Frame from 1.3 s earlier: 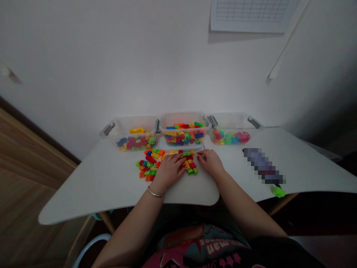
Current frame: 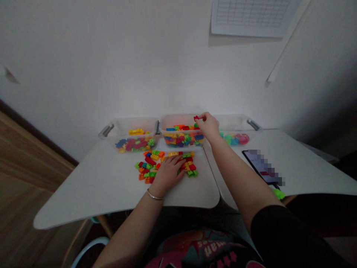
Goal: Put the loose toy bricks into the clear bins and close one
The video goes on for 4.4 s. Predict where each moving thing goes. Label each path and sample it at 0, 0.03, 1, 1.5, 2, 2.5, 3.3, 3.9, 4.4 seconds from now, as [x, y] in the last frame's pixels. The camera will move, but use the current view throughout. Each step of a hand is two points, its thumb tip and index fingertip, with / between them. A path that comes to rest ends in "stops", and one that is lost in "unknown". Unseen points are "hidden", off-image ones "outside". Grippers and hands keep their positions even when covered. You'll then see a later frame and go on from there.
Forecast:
right hand: [196, 119]/[199, 119] [196, 120]/[199, 120] [193, 161]/[187, 156] [197, 159]/[192, 152] [200, 160]/[196, 152] [202, 149]/[204, 146] [194, 124]/[192, 120] [196, 157]/[193, 151] [197, 162]/[190, 154]

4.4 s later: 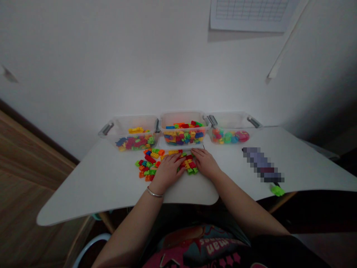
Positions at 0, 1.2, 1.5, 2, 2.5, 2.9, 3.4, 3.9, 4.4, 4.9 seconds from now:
lime green brick: [194, 154] [207, 119] [195, 114] hidden hidden hidden hidden hidden hidden hidden
red square brick: [192, 165] [192, 165] [192, 165] [192, 165] [194, 163] [198, 158] [199, 157] [204, 150] [205, 117] hidden
lime green brick: [195, 170] [195, 170] [195, 170] [195, 170] [197, 167] [199, 164] stops
right hand: [197, 160]/[189, 152] [205, 122]/[208, 118] [194, 115]/[197, 109] [197, 121]/[199, 113] [193, 166]/[191, 162] [198, 159]/[198, 156] [197, 157]/[199, 157] [204, 149]/[205, 147] [207, 118]/[208, 116] [196, 122]/[198, 115]

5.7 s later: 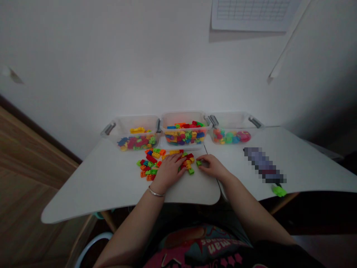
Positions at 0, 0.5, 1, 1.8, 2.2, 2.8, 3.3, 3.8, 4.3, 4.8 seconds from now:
lime green brick: [199, 163] [199, 162] [203, 150] [196, 120] hidden hidden hidden hidden hidden hidden
small yellow brick: hidden hidden hidden hidden hidden hidden hidden [198, 158] [209, 141] [197, 120]
right hand: [200, 166]/[196, 160] [200, 166]/[196, 161] [202, 153]/[202, 148] [197, 121]/[199, 118] [205, 121]/[204, 116] [194, 164]/[188, 157] [194, 163]/[190, 158] [197, 160]/[194, 156] [206, 143]/[210, 140] [197, 121]/[199, 120]

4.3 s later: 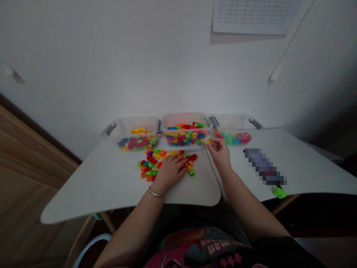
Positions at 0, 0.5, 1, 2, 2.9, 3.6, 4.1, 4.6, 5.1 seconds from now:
small yellow brick: [209, 142] [197, 121] hidden hidden hidden hidden hidden hidden hidden
long red brick: [192, 158] [192, 158] [192, 158] [194, 157] [200, 114] [186, 123] stops
right hand: [207, 144]/[210, 141] [198, 121]/[200, 121] [195, 125]/[193, 125] [199, 160]/[197, 157] [201, 121]/[204, 119] [198, 123]/[199, 120] [191, 164]/[187, 161] [197, 163]/[191, 158] [199, 159]/[196, 154]

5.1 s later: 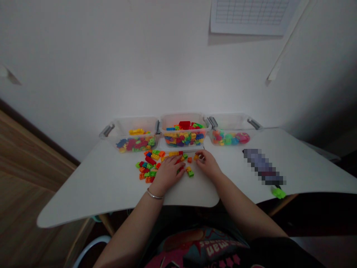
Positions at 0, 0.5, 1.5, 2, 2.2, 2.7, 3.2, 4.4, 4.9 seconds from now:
small yellow brick: [196, 158] [204, 122] hidden hidden hidden hidden hidden hidden hidden
small yellow brick: [189, 170] [189, 170] [189, 170] [189, 170] [189, 169] [193, 157] [198, 125] hidden hidden
lime green brick: [191, 174] [191, 174] [191, 174] [197, 167] stops
right hand: [198, 160]/[196, 155] [205, 126]/[204, 119] [190, 161]/[188, 158] [193, 164]/[191, 163] [190, 166]/[191, 163] [195, 160]/[192, 156] [198, 127]/[199, 123] [190, 163]/[189, 157] [191, 162]/[190, 159]

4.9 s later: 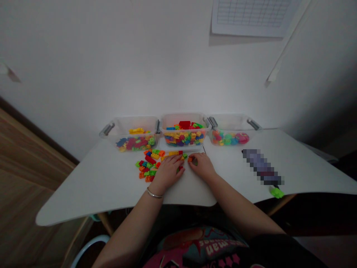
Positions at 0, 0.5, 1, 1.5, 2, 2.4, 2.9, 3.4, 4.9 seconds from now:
small orange brick: [190, 160] [193, 141] [184, 124] hidden hidden hidden hidden hidden hidden
lime green brick: [197, 166] [197, 166] [197, 166] [197, 166] [197, 164] [189, 162] [183, 161] [171, 125] hidden
left hand: [183, 168]/[184, 162] [183, 169]/[185, 162] [184, 169]/[184, 162] [184, 169]/[184, 162] [183, 168]/[185, 158] [186, 167]/[189, 159] [183, 161]/[184, 158] [170, 127]/[168, 123] [187, 161]/[190, 156]
right hand: [190, 162]/[189, 159] [193, 144]/[193, 140] [185, 125]/[186, 123] [192, 134]/[191, 132] [192, 164]/[196, 163] [188, 164]/[191, 160] [190, 162]/[187, 159] [189, 165]/[183, 155] [194, 162]/[190, 152]

